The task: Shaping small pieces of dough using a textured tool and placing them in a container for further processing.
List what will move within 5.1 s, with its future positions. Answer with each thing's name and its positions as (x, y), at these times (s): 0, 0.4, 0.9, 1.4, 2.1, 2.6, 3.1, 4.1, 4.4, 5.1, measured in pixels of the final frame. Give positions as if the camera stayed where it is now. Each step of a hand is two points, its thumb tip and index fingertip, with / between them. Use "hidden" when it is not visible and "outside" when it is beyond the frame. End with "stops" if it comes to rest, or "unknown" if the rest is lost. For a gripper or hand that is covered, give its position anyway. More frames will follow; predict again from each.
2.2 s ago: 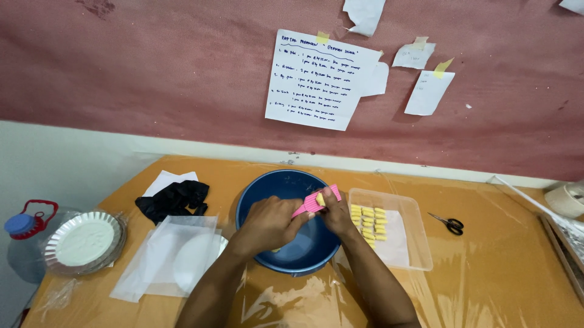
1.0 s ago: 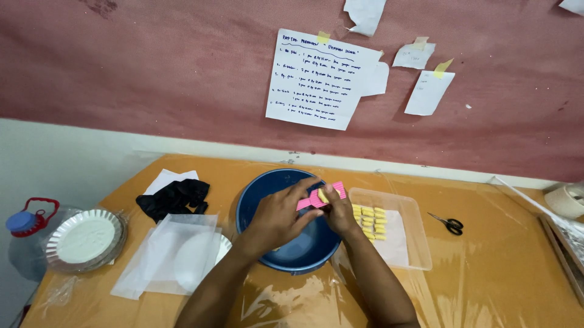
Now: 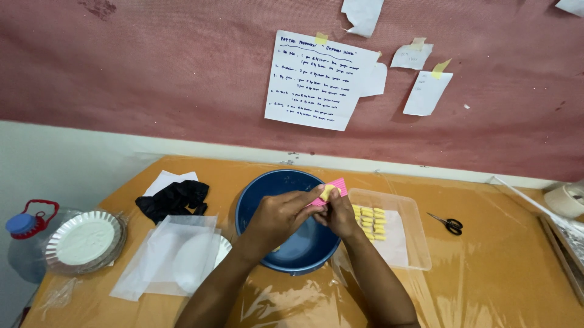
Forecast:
left hand: (319, 209)/(325, 188) (318, 209)/(317, 185) (311, 205)/(313, 205) (310, 205)/(310, 208) (306, 201)/(307, 209) (306, 201)/(308, 209) (307, 204)/(308, 208) (312, 199)/(325, 191) (312, 199)/(328, 188) (311, 198)/(320, 185)
right hand: (336, 190)/(320, 207) (323, 190)/(322, 209) (330, 189)/(323, 209) (337, 189)/(324, 209) (322, 194)/(320, 211) (324, 199)/(319, 211) (321, 198)/(321, 207) (339, 188)/(323, 199) (338, 187)/(326, 196) (340, 195)/(328, 200)

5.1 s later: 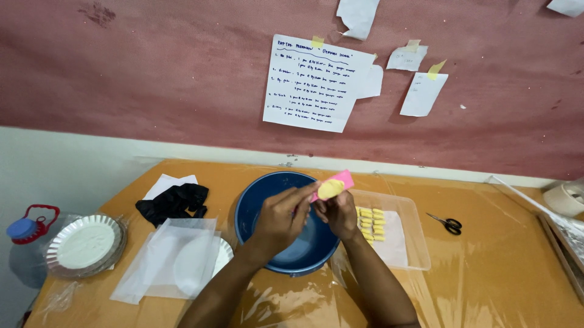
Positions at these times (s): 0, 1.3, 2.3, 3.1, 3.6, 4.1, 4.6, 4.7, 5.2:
pink ridged dough paddle: (332, 187) (289, 181) (290, 183) (294, 185) (298, 185) (297, 186) (299, 185) (301, 184) (294, 178)
small yellow dough piece: (330, 189) (294, 188) (295, 187) (299, 191) (301, 188) (298, 187) (300, 185) (301, 183) (294, 178)
left hand: (309, 199)/(318, 187) (303, 188)/(301, 175) (304, 183)/(298, 168) (294, 179)/(294, 167) (300, 184)/(302, 169) (299, 184)/(301, 172) (298, 186)/(302, 170) (306, 195)/(306, 169) (295, 180)/(296, 167)
right hand: (339, 196)/(326, 202) (305, 202)/(299, 206) (310, 197)/(302, 207) (313, 197)/(307, 208) (314, 188)/(316, 214) (312, 191)/(313, 212) (321, 187)/(317, 209) (323, 186)/(317, 207) (320, 190)/(311, 204)

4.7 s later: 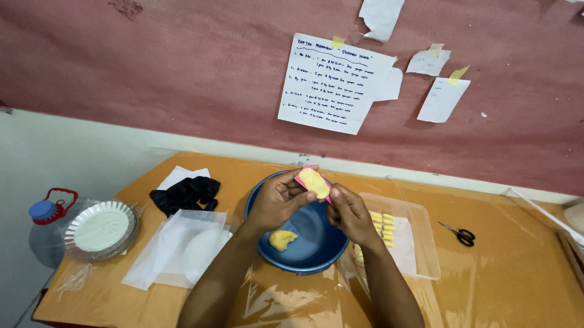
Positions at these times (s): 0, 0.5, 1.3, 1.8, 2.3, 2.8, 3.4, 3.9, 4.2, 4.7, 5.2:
pink ridged dough paddle: (314, 184) (307, 178) (306, 177) (302, 179) (295, 180) (295, 180) (296, 180) (296, 182) (300, 181) (302, 181) (306, 182)
small yellow dough piece: (314, 183) (307, 177) (304, 175) (299, 176) (293, 177) (292, 178) (294, 179) (295, 181) (299, 179) (301, 179) (304, 180)
left hand: (319, 195)/(320, 170) (308, 180)/(310, 167) (326, 194)/(321, 170) (322, 191)/(316, 175) (317, 185)/(311, 171) (313, 184)/(309, 168) (306, 177)/(303, 164) (301, 175)/(299, 163) (306, 177)/(301, 161) (305, 176)/(302, 159) (293, 168)/(300, 161)
right hand: (335, 187)/(328, 208) (333, 192)/(323, 205) (329, 194)/(320, 203) (323, 194)/(316, 202) (318, 196)/(310, 200) (319, 194)/(308, 197) (319, 192)/(307, 194) (320, 193)/(308, 193) (326, 191)/(312, 194) stops

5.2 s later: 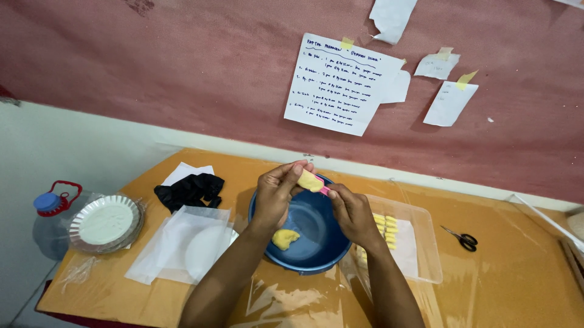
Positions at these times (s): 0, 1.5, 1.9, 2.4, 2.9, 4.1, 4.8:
left hand: (300, 168)/(306, 161) (308, 174)/(310, 163) (302, 170)/(305, 161) (296, 167)/(304, 164) (320, 178)/(321, 196) (325, 188)/(324, 179) (315, 177)/(312, 169)

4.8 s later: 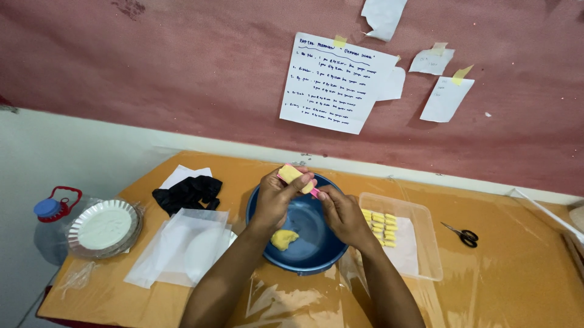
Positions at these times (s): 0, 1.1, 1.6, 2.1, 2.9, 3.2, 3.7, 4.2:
pink ridged dough paddle: (298, 181) (325, 165) (326, 180) (329, 192) (330, 193) (326, 190) stops
small yellow dough piece: (295, 178) (325, 159) (333, 177) (334, 190) stops
left hand: (310, 176)/(307, 169) (327, 194)/(333, 191) (306, 201)/(313, 196) (306, 210)/(312, 210) (305, 206)/(316, 206) (302, 207)/(312, 208) stops
right hand: (322, 193)/(313, 198) (327, 193)/(317, 189) (323, 194)/(357, 164) (314, 197)/(360, 168) (310, 196)/(354, 164) (326, 193)/(363, 159) (309, 200)/(352, 159) (320, 195)/(365, 155)

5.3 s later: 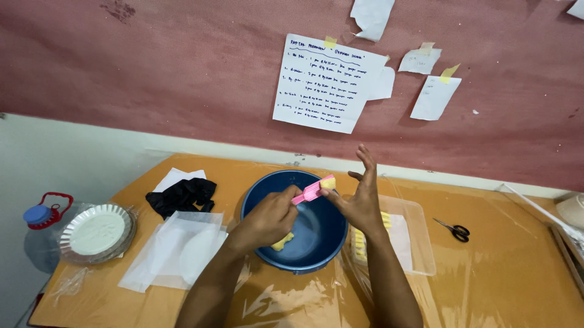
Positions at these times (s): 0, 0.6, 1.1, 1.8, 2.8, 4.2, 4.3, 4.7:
pink ridged dough paddle: (316, 189) (314, 189) (312, 191) (312, 198) (287, 191) (275, 191) stops
small yellow dough piece: (328, 184) (328, 185) (330, 184) (334, 189) (386, 242) (384, 241) (383, 240) hidden
left hand: (291, 206)/(300, 206) (292, 205)/(299, 207) (288, 207)/(297, 207) (286, 214)/(294, 214) (270, 211)/(277, 203) (260, 211)/(266, 203) stops
right hand: (321, 191)/(357, 150) (316, 192)/(344, 158) (330, 189)/(337, 184) (338, 190)/(334, 185) (390, 249)/(387, 241) (389, 251)/(387, 245) (389, 250)/(387, 245) (322, 229)/(318, 224)

